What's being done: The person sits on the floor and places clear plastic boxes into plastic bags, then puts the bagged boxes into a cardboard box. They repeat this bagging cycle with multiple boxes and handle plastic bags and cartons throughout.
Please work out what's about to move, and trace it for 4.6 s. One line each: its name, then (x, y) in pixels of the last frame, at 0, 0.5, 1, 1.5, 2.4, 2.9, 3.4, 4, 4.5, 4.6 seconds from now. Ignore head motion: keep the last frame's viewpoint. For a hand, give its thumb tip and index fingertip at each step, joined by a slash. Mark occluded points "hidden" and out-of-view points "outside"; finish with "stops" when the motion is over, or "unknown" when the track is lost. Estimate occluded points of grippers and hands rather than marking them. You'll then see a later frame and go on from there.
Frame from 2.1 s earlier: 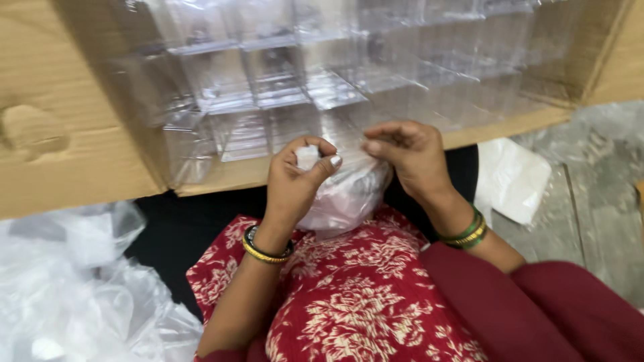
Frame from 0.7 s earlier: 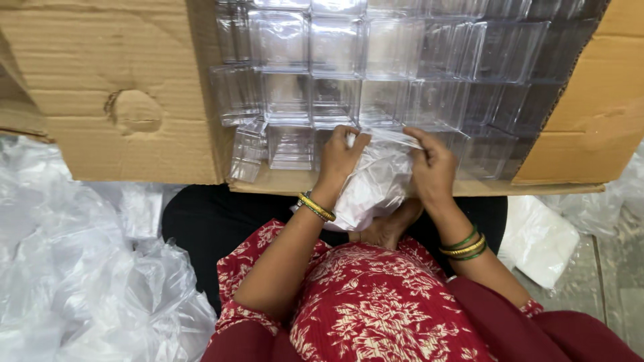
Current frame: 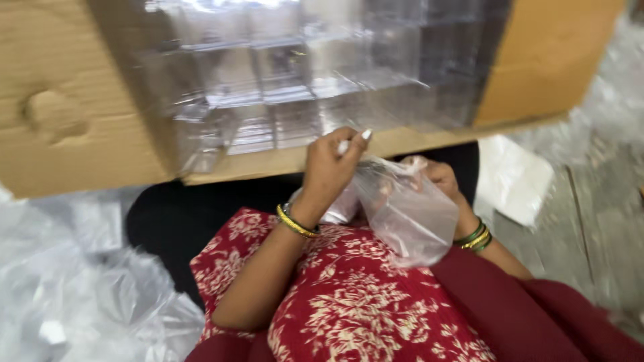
bunch of thin plastic bags: (337, 201) (351, 162) (351, 154) (342, 160) (358, 156) (353, 143) (365, 149) (357, 185) (373, 152) (374, 151)
thin clear plastic bag: (408, 211) (571, 155) (567, 134) (567, 134) (567, 134) (567, 134) (567, 134) (567, 134) hidden hidden
clear plastic box: (418, 223) (572, 159) hidden hidden hidden hidden hidden hidden hidden hidden
thin clear plastic bag: hidden hidden hidden hidden (373, 125) (395, 76) (381, 94) (439, 209) (584, 143) (582, 138)
clear plastic box: hidden (390, 53) (390, 53) (390, 53) (390, 53) (390, 53) (383, 91) (444, 218) (585, 150) (582, 143)
left hand: (366, 132)/(364, 141) (344, 111)/(351, 97) (349, 119)/(338, 98) (338, 128)/(321, 103) (337, 86)/(341, 100) (355, 51)/(344, 58) (349, 65)/(354, 57) (383, 130)/(378, 131) (357, 84)/(368, 71) (348, 83)/(363, 73)
right hand: (424, 177)/(411, 184) (600, 165)/(595, 153) (463, 162)/(468, 170) (352, 126)/(348, 113) (393, 95)/(390, 101) (419, 43)/(429, 29) (422, 47)/(417, 50) (444, 177)/(427, 173) (618, 151)/(617, 146) (604, 139)/(603, 134)

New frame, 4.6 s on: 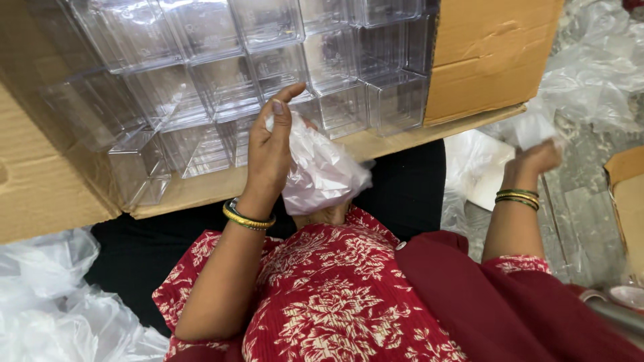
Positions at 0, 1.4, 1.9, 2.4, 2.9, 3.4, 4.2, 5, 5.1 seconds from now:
bunch of thin plastic bags: (320, 169) (268, 160) (255, 125) (246, 101) (273, 159) (293, 178) (217, 206) (258, 182) (259, 186)
thin clear plastic bag: (533, 128) (516, 118) (516, 118) (516, 118) (516, 118) (516, 118) hidden hidden hidden
thin clear plastic bag: hidden (273, 124) (257, 76) (250, 39) (296, 108) (414, 207) (519, 123) stops
clear plastic box: (268, 20) (268, 20) (268, 20) (239, 6) (298, 105) (417, 216) hidden hidden hidden
clear plastic box: (388, 9) (388, 9) (388, 9) (388, 9) (388, 9) (388, 9) (388, 9) outside (307, 50)
left hand: (283, 106)/(301, 91) (237, 98)/(241, 101) (189, 34)/(186, 38) outside (226, 72)/(244, 77) (289, 119)/(288, 122) (186, 121)/(203, 115) (231, 132)/(227, 114) (233, 132)/(230, 115)
right hand: (554, 126)/(554, 121) (293, 96)/(287, 90) (293, 4)/outside outside (290, 68)/(282, 53) (418, 186)/(407, 181) (538, 102)/(541, 94) (321, 23)/outside (293, 75)/(312, 20)

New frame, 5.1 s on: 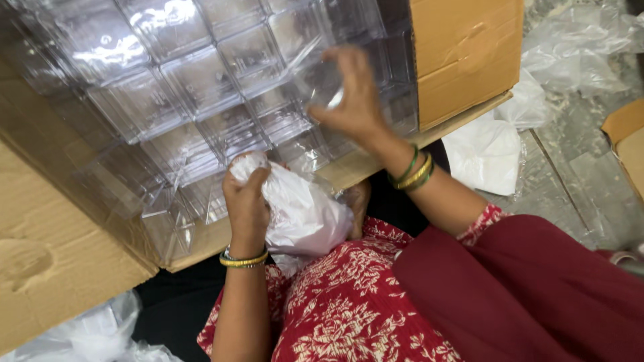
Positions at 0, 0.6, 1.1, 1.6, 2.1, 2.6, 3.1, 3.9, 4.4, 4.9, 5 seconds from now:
bunch of thin plastic bags: (300, 213) (313, 224) (320, 230) (310, 229) (308, 231) (310, 233) (301, 240) (293, 249) (300, 244) stops
clear plastic box: (324, 82) (293, 158) (307, 178) (303, 147) (290, 159) (290, 162) (292, 165) (277, 173) (280, 162) stops
left hand: (268, 168)/(261, 154) (272, 165)/(278, 147) (294, 170)/(298, 155) (266, 171)/(268, 137) (280, 180)/(264, 134) (286, 174)/(268, 136) (278, 174)/(268, 143) (263, 182)/(266, 153) (264, 170)/(264, 144) (270, 167)/(269, 141) (271, 167)/(269, 140)
right hand: (314, 106)/(326, 56) (312, 182)/(299, 135) (345, 168)/(312, 135) (346, 128)/(310, 91) (320, 169)/(307, 94) (315, 189)/(284, 125) (307, 192)/(283, 136) (293, 201)/(279, 145) (287, 196)/(276, 130) (295, 191)/(279, 133) (294, 190)/(278, 132)

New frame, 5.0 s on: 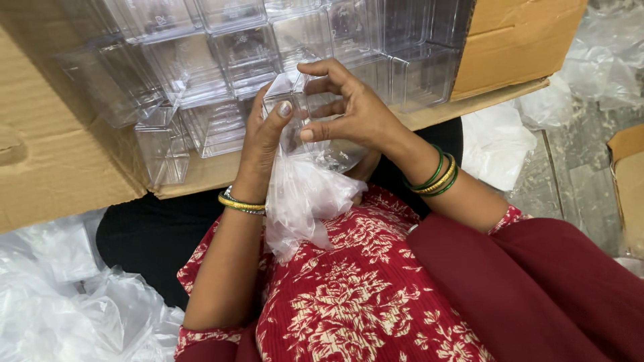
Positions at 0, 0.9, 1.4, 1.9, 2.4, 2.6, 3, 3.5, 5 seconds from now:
bunch of thin plastic bags: (305, 196) (307, 199) (305, 200) (309, 198) (309, 201) (308, 200) (307, 202) (304, 204) (331, 188)
clear plastic box: (295, 107) (297, 111) (299, 111) (304, 103) (304, 112) (303, 113) (304, 118) (301, 118) hidden
left hand: (286, 107)/(284, 78) (288, 110)/(288, 86) (284, 109)/(288, 88) (290, 110)/(287, 83) (292, 111)/(290, 85) (289, 113)/(291, 88) (289, 118)/(292, 93) (288, 116)/(291, 93) (315, 146)/(301, 131)
right hand: (306, 138)/(300, 68) (316, 127)/(310, 72) (313, 141)/(303, 83) (313, 128)/(310, 57) (316, 134)/(307, 75) (315, 140)/(308, 81) (316, 143)/(309, 87) (313, 145)/(305, 90) (339, 141)/(338, 123)

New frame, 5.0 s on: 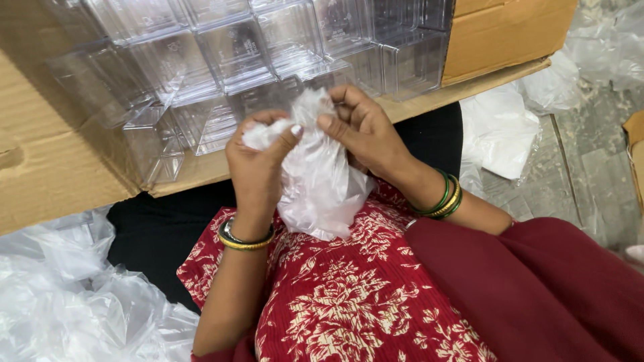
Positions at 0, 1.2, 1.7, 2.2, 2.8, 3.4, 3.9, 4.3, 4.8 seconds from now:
bunch of thin plastic bags: (317, 176) (333, 180) (326, 194) (318, 160) (332, 183) (327, 167) (324, 162) (317, 165) (313, 169)
thin clear plastic bag: hidden (384, 92) (396, 78) (365, 73) (422, 121) (508, 117) (592, 72) outside outside
clear plastic box: hidden (322, 83) (322, 83) (325, 85) (373, 126) (501, 123) (545, 115) (639, 96) (639, 96)
clear plastic box: (415, 65) (415, 65) (415, 65) (415, 65) (415, 65) (415, 65) (415, 65) (400, 60) (349, 70)
left hand: (299, 133)/(284, 119) (315, 114)/(317, 123) (280, 107)/(290, 125) (292, 82)/(287, 86) (306, 107)/(316, 109) (316, 101)/(312, 103) (320, 115)/(312, 91) (315, 121)/(305, 101) (312, 123)/(308, 118)
right hand: (321, 126)/(321, 108) (367, 100)/(361, 113) (367, 83)/(367, 100) (340, 73)/(338, 54) (370, 88)/(346, 87) (535, 110)/(529, 112) (528, 60)/(560, 43) (374, 73)/(401, 25) (331, 95)/(348, 50)

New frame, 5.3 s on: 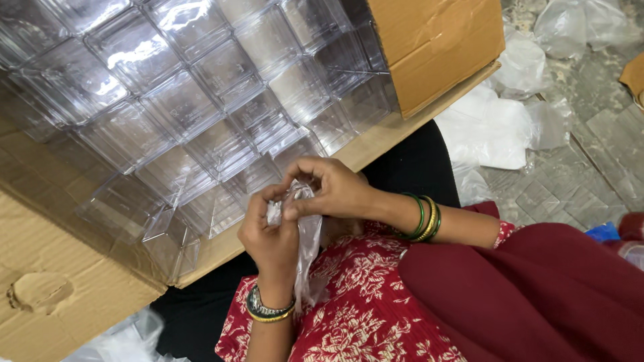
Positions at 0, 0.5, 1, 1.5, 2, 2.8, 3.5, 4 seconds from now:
bunch of thin plastic bags: (305, 231) (299, 233) (296, 255) (283, 209) (283, 214) (322, 223) (321, 223) (316, 220)
clear plastic box: (299, 156) (299, 156) (299, 156) (299, 156) (297, 158) (398, 196) hidden hidden
thin clear plastic bag: hidden (310, 206) (316, 215) (288, 168) (289, 169) (399, 191) hidden hidden
brown cardboard carton flap: (440, 47) (440, 47) (440, 47) (440, 47) (440, 47) (440, 47) (440, 47) (490, 5)
left hand: (292, 196)/(281, 190) (277, 200)/(272, 198) (277, 207)/(282, 211) (270, 186)/(262, 179) (283, 180)/(275, 165) (306, 168)/(307, 169) (312, 171)/(306, 168) (305, 173)/(302, 169)
right hand: (292, 207)/(291, 186) (313, 181)/(309, 184) (314, 168)/(315, 187) (308, 141)/(308, 123) (314, 134)/(303, 124) (422, 136)/(418, 135) (501, 79)/(489, 64) (393, 76)/(469, 37)

